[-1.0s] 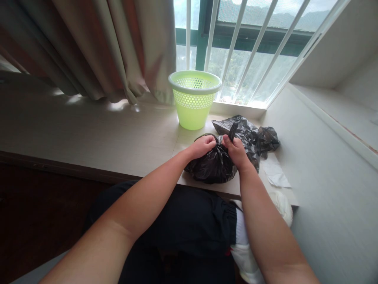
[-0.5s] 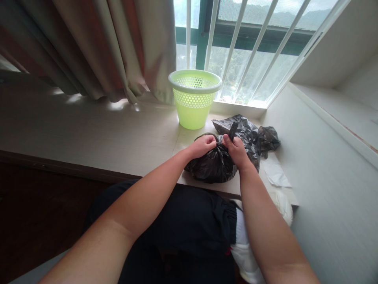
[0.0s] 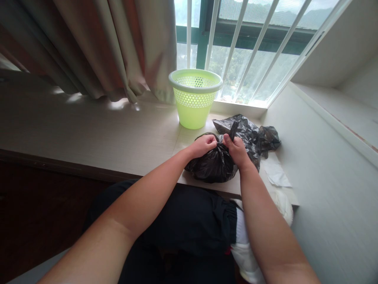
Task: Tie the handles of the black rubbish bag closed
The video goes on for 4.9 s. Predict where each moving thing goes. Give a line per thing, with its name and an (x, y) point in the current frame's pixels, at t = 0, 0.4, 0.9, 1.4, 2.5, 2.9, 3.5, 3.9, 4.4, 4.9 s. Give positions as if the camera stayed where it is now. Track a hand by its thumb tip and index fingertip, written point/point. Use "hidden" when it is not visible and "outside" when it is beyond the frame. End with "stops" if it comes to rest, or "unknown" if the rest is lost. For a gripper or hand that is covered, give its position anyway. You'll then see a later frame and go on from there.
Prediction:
left hand: (218, 143)/(212, 146) (219, 141)/(214, 146) (215, 139)/(214, 140) (210, 136)/(211, 137) (208, 134)/(207, 136) (208, 140)/(210, 137) (209, 138)/(209, 137) (211, 139)/(215, 138) (210, 134)/(211, 136) (212, 133)/(210, 140)

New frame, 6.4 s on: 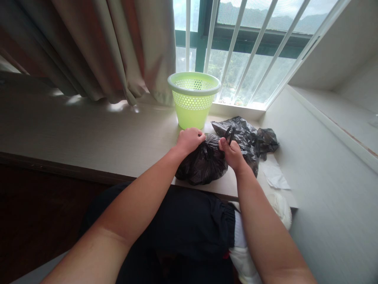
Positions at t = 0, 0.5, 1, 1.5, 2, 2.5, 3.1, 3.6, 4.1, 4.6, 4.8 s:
left hand: (204, 135)/(200, 142) (202, 134)/(199, 141) (201, 133)/(198, 140) (199, 133)/(197, 140) (198, 132)/(195, 139) (197, 133)/(195, 140) (195, 132)/(193, 140) (200, 134)/(194, 144) (201, 133)/(195, 141) (201, 130)/(193, 139) (211, 130)/(204, 139)
right hand: (221, 137)/(225, 152) (222, 138)/(224, 152) (221, 139)/(224, 152) (221, 139)/(224, 152) (222, 139)/(224, 152) (223, 139)/(227, 152) (224, 140)/(227, 153) (230, 137)/(232, 152) (237, 133)/(231, 150) (233, 133)/(228, 149) (243, 131)/(231, 146)

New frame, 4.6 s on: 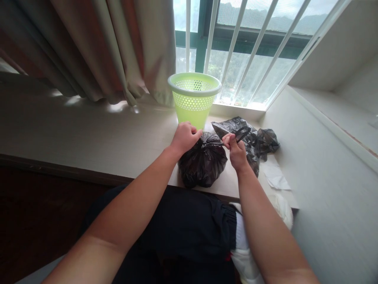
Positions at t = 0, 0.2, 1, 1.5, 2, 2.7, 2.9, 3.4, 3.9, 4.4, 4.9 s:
filled black rubbish bag: (203, 162) (204, 164) (205, 167) (206, 170) (206, 173) (205, 172) (205, 172) (207, 172) (207, 173) stops
left hand: (201, 130)/(193, 140) (211, 131)/(204, 140) (213, 134)/(208, 141) (223, 135)/(217, 144) (228, 132)/(222, 151) (223, 131)/(220, 147) (222, 133)/(219, 149) (230, 130)/(218, 152) (226, 133)/(213, 152) (220, 137)/(216, 154) (220, 135)/(218, 153)
right hand: (233, 133)/(228, 150) (243, 132)/(231, 147) (243, 130)/(232, 148) (235, 131)/(229, 149) (224, 132)/(224, 150) (226, 130)/(224, 147) (223, 133)/(222, 150) (228, 132)/(228, 151) (222, 136)/(225, 153) (220, 137)/(222, 154) (218, 135)/(219, 153)

